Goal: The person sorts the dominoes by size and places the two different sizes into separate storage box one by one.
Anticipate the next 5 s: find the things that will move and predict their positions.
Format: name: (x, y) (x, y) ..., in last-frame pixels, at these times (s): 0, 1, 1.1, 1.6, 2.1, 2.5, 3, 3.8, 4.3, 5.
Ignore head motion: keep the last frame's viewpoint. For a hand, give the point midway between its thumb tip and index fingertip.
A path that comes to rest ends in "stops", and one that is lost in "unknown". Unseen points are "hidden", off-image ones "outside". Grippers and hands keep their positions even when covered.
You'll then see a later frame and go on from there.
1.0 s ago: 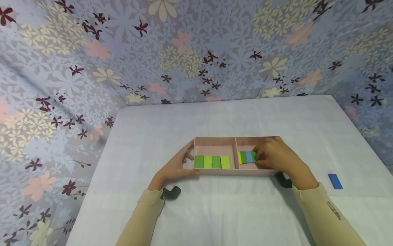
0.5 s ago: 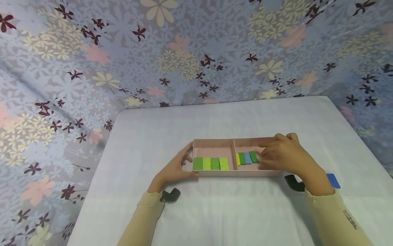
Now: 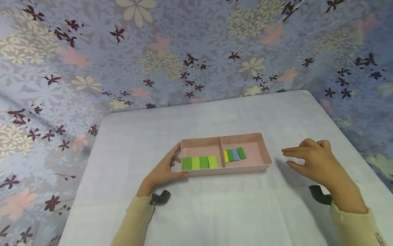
dark blue domino: (314, 170) (314, 170) (315, 169) (315, 170) (304, 161) (285, 146) (264, 141) (246, 148) (244, 149) hidden
right hand: (287, 158) (319, 175) (319, 175) (320, 177) (307, 167) (289, 153) (269, 148) (252, 153) (250, 154) unknown

